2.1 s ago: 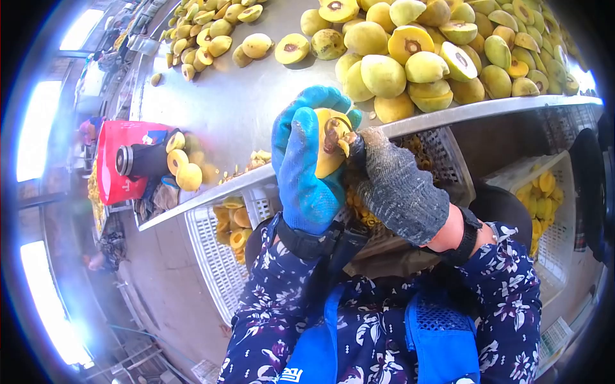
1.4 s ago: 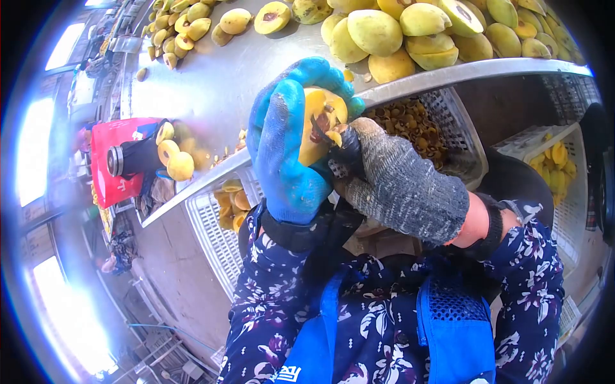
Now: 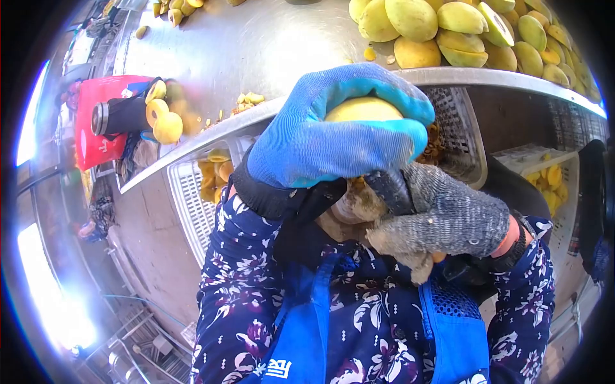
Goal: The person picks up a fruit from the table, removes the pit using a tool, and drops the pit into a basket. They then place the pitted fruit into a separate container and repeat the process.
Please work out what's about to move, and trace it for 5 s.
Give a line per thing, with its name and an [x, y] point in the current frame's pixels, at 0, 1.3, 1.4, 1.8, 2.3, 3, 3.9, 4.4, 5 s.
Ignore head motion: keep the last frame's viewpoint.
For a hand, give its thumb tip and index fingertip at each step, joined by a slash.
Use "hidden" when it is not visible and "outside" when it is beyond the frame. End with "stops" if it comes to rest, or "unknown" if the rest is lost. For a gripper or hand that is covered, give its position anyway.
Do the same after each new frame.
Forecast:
black-handled pitting tool: [386, 186] [410, 154] [406, 149] [397, 130] [379, 80] [374, 106] [382, 145] [397, 155] [397, 170]
yellow peach half: outside outside outside outside [332, 40] [373, 63] [404, 99] [405, 99] hidden
left hand: [408, 138]/[420, 102] [215, 38]/[204, 19] outside outside [332, 21]/outside [324, 20]/[359, 17] [384, 53]/[409, 67] [401, 63]/[427, 81] [195, 132]/[182, 111]
right hand: [373, 236]/[367, 206] [426, 154]/[426, 152] [422, 151]/[420, 151] [396, 147]/[402, 132] [366, 114]/[370, 70] [371, 127]/[380, 99] [371, 175]/[378, 126] [396, 210]/[378, 201] [417, 177]/[415, 172]

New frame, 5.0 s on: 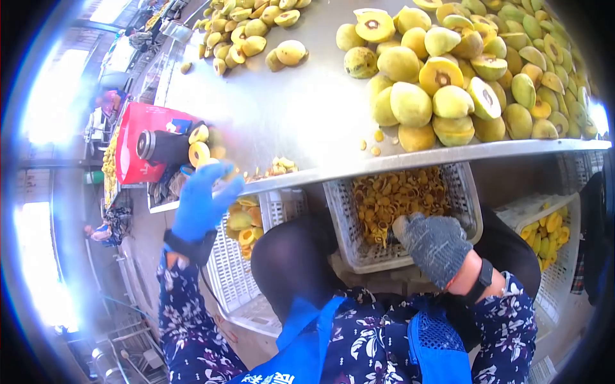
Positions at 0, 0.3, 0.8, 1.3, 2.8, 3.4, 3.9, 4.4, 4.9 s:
black-handled pitting tool: [394, 231] [388, 236] [388, 214] [381, 178] [385, 234] [373, 228] [374, 230] [387, 187] [398, 179]
yellow peach half: [291, 52] [292, 51] [290, 94] [353, 160] [382, 197] [287, 173] hidden hidden hidden
yellow peach half: [275, 60] [275, 60] [275, 60] [275, 60] [275, 60] [275, 60] [275, 60] [313, 123] [377, 168]
left hand: [239, 186]/[228, 165] [301, 56]/[276, 27] [286, 83]/[297, 76] [323, 130]/[363, 121] [371, 178]/[407, 170] [247, 148]/[291, 135] [280, 107]/[263, 78] [293, 103]/[322, 95] [359, 142]/[394, 127]
right hand: [410, 237]/[409, 234] [401, 243]/[397, 227] [375, 237]/[381, 204] [367, 204]/[379, 174] [383, 280]/[368, 267] [394, 229]/[386, 219] [385, 241]/[387, 226] [370, 213]/[379, 175] [388, 202]/[397, 169]

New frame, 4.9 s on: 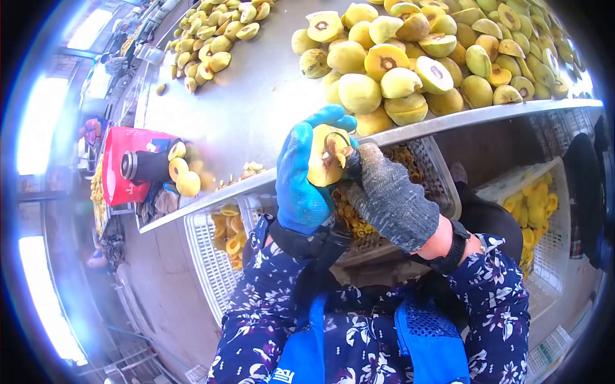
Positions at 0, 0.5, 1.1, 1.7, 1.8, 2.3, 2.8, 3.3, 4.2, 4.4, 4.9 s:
black-handled pitting tool: [352, 162] [354, 170] [355, 176] [359, 203] [359, 207] [354, 207] [358, 201] [371, 209] [379, 184] [375, 169] [363, 165]
yellow peach half: [329, 155] [337, 159] [339, 159] [344, 186] [344, 191] [340, 181] [336, 175] [251, 197] hidden hidden hidden
yellow-green peach half: [359, 93] [359, 93] [359, 93] [359, 93] [359, 93] [359, 93] [359, 93] [359, 93] [312, 100] [319, 130] [338, 154]
left hand: [300, 130]/[336, 113] [309, 127]/[340, 116] [307, 131]/[335, 116] [354, 158]/[371, 161] [358, 166]/[373, 169] [338, 148]/[371, 149] [316, 141]/[346, 133] [256, 186]/[253, 167] [301, 80]/[311, 72] [288, 104]/[322, 99] [296, 125]/[339, 119]
right hand: [345, 185]/[349, 153] [346, 188]/[352, 168] [345, 196]/[352, 168] [351, 227]/[352, 192] [351, 228]/[351, 195] [351, 242]/[347, 238] [366, 205]/[358, 188] [392, 207]/[389, 202] [382, 200]/[382, 184] [364, 190]/[370, 163] [359, 182]/[363, 160]

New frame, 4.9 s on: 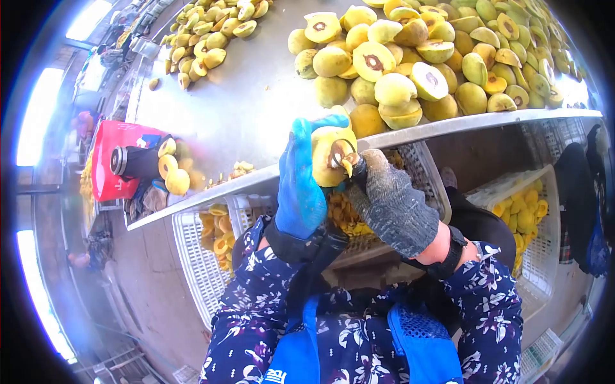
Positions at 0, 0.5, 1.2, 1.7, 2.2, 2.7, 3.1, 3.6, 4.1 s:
black-handled pitting tool: [357, 168] [347, 181] [381, 139] [363, 151] [351, 168] [342, 178] [346, 190] [351, 192] [353, 203]
yellow-green peach half: [332, 156] [330, 165] [329, 162] [320, 160] [312, 158] [320, 165] [331, 172] [327, 159] [330, 165]
left hand: [291, 125]/[335, 121] [299, 131]/[331, 124] [311, 133]/[325, 112] [339, 153]/[343, 120] [279, 124]/[325, 120] [287, 132]/[329, 131] [311, 134]/[340, 138] [340, 150]/[341, 128] [352, 160]/[361, 143]
right hand: [352, 184]/[357, 163] [338, 198]/[346, 177] [351, 168]/[368, 124] [353, 160]/[351, 130] [346, 183]/[347, 154] [336, 195]/[340, 170] [337, 212]/[341, 181] [343, 216]/[341, 180] [337, 235]/[334, 200]

